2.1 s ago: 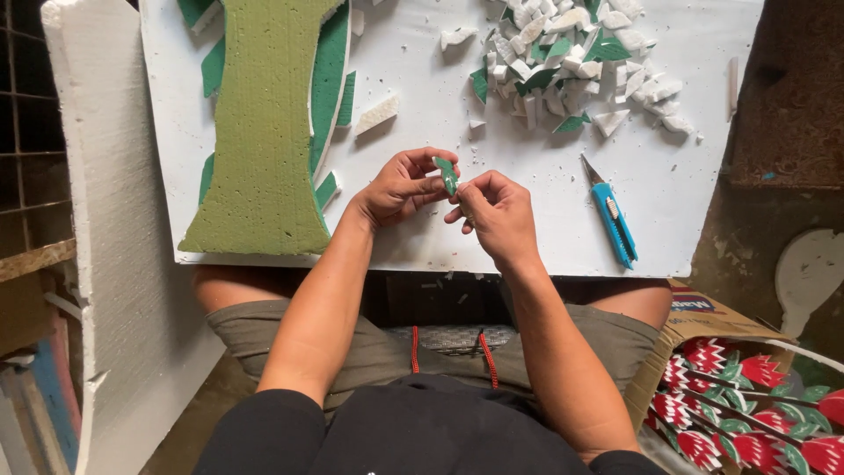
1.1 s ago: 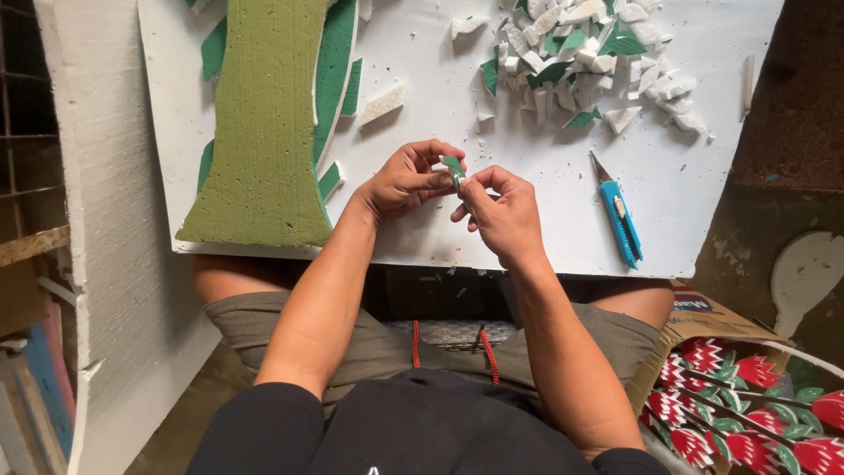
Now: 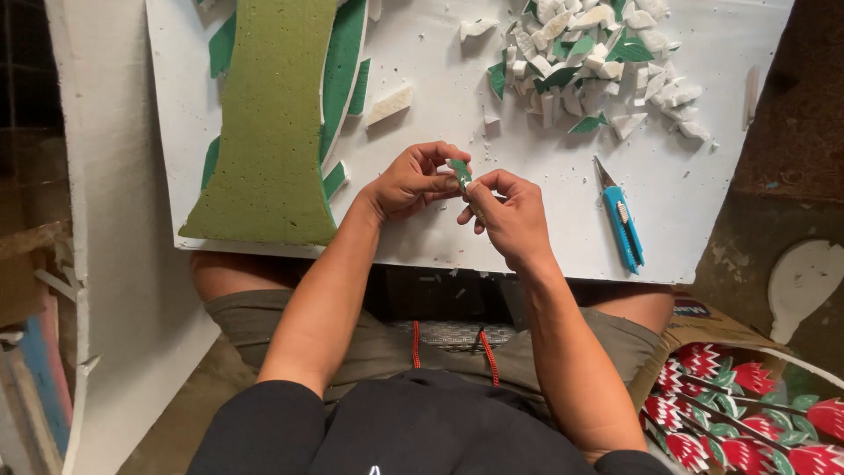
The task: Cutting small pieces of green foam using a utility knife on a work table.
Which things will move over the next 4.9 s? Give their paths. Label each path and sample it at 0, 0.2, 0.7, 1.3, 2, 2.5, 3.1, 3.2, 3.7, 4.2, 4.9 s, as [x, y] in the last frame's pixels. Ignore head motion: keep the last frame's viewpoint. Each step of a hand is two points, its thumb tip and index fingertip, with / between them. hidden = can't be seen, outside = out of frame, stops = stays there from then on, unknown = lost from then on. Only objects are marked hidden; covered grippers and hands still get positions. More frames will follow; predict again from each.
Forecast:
small green foam leaf: [460, 173] [460, 172] [460, 172] [461, 164] [468, 171] [475, 171] [485, 227] [490, 264] [517, 146] [514, 137] [514, 137]
small green foam leaf: [497, 80] [497, 80] [497, 80] [497, 80] [497, 80] [497, 80] [497, 80] [497, 80] [497, 80] [490, 69] [465, 178]
left hand: [458, 184]/[465, 162] [459, 183]/[463, 162] [459, 185]/[465, 162] [453, 170]/[470, 141] [470, 193]/[477, 142] [473, 183]/[481, 147] [485, 244]/[492, 215] [489, 277]/[497, 257] [507, 161]/[521, 138] [493, 89]/[492, 64] [460, 174]/[453, 171]
right hand: [470, 188]/[466, 199] [471, 188]/[467, 198] [471, 188]/[467, 197] [527, 183]/[525, 188] [527, 187]/[524, 192] [526, 184]/[525, 190] [525, 181]/[526, 188] stops

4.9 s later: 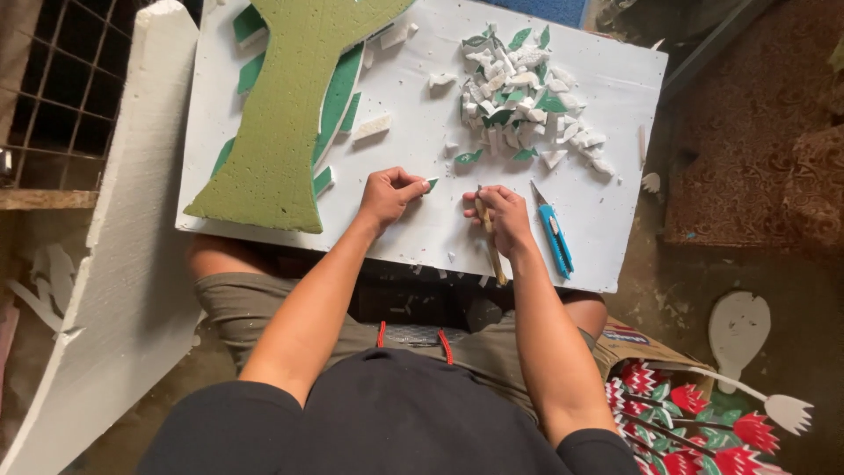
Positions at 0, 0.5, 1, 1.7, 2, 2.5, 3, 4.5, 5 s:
wooden-handled carving knife: [491, 237] [514, 205] [495, 195] stops
blue utility knife: [553, 231] [553, 231] [553, 223] [447, 212] [445, 213] [442, 212] [440, 212] [496, 255] [568, 220]
left hand: [426, 184]/[421, 181] [427, 184]/[425, 172] [433, 185]/[434, 178] [427, 181]/[435, 170] [428, 182]/[435, 169] [427, 183]/[434, 169] [427, 183]/[434, 169] [425, 185]/[429, 176] [418, 200]/[424, 173]
right hand: [480, 194]/[478, 194] [454, 186]/[455, 172] [546, 234]/[563, 222] [442, 229]/[454, 198] [440, 229]/[451, 198] [437, 231]/[449, 201] [436, 230]/[447, 201] [482, 265]/[497, 236] [561, 229]/[577, 211]

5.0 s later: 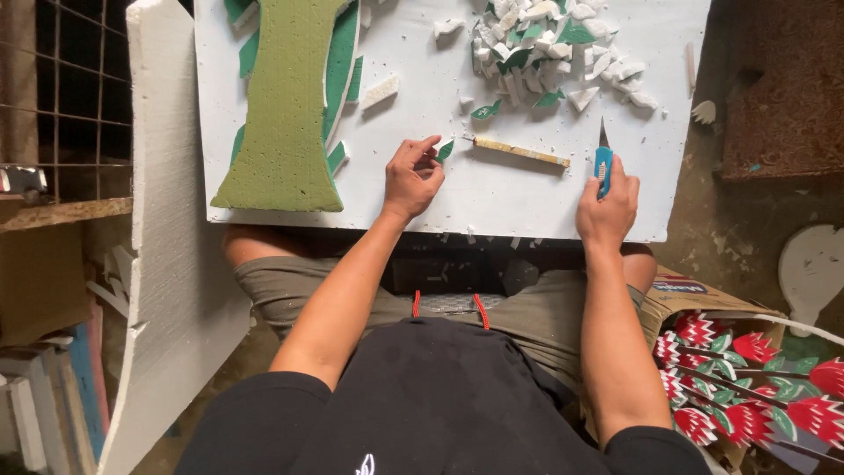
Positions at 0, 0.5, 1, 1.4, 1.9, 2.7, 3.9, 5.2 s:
small green foam leaf: [444, 150] [439, 147] [431, 141] [437, 145] [441, 128] [450, 135] [454, 144] [455, 142]
wooden-handled carving knife: [518, 150] [493, 145] [484, 194] [471, 178] [483, 185] [482, 176] [487, 195] [487, 186]
left hand: [435, 166]/[438, 136] [432, 162]/[430, 132] [436, 157]/[427, 131] [444, 161]/[432, 132] [446, 146]/[436, 108] [453, 151]/[448, 128] [450, 157]/[454, 135] [451, 153]/[455, 135]
right hand: [596, 180]/[613, 157] [492, 152]/[498, 140] [478, 172]/[472, 171] [468, 147]/[465, 145] [471, 148]/[475, 132] [464, 133]/[465, 134] [462, 143]/[464, 147] [463, 142]/[465, 145]

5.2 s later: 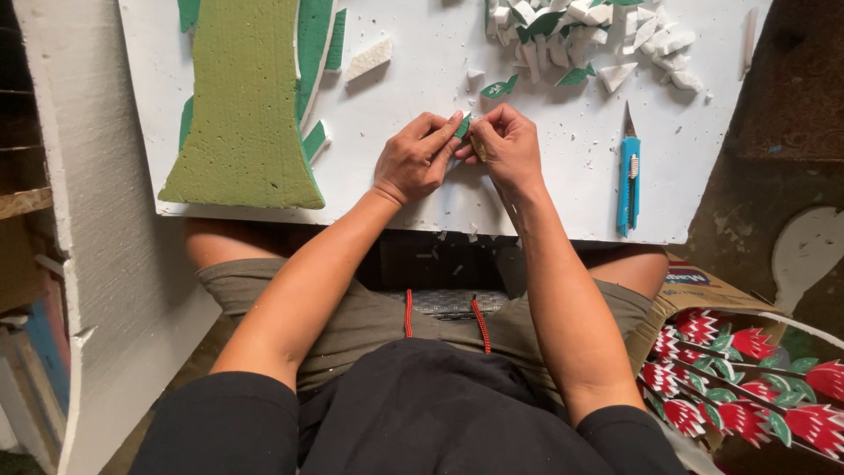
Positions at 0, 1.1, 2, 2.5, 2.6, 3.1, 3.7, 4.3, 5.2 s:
wooden-handled carving knife: [498, 182] [484, 153] [482, 155] [500, 189] [499, 189] [500, 187] [482, 158] [489, 164] hidden
right hand: [471, 124]/[474, 128] [469, 129]/[470, 134] [466, 132]/[469, 138] [470, 127]/[472, 135] [472, 124]/[474, 132] [471, 125]/[473, 133] [466, 133]/[467, 138] [468, 143]/[472, 146] [481, 137]/[478, 144]

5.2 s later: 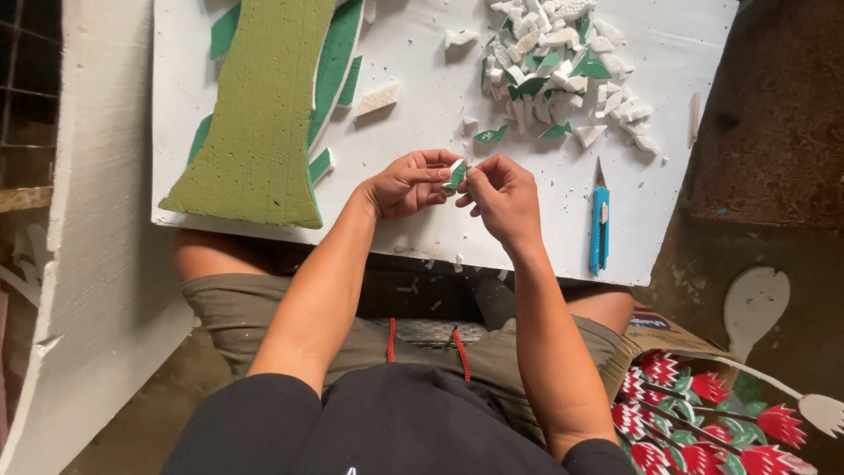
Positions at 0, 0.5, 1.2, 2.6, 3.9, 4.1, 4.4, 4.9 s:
wooden-handled carving knife: hidden hidden hidden [493, 244] [481, 223] [478, 216] [473, 208] [472, 209]
right hand: [470, 173]/[467, 179] [468, 176]/[465, 181] [462, 184]/[459, 190] [482, 186]/[479, 192] [465, 180]/[466, 186] stops

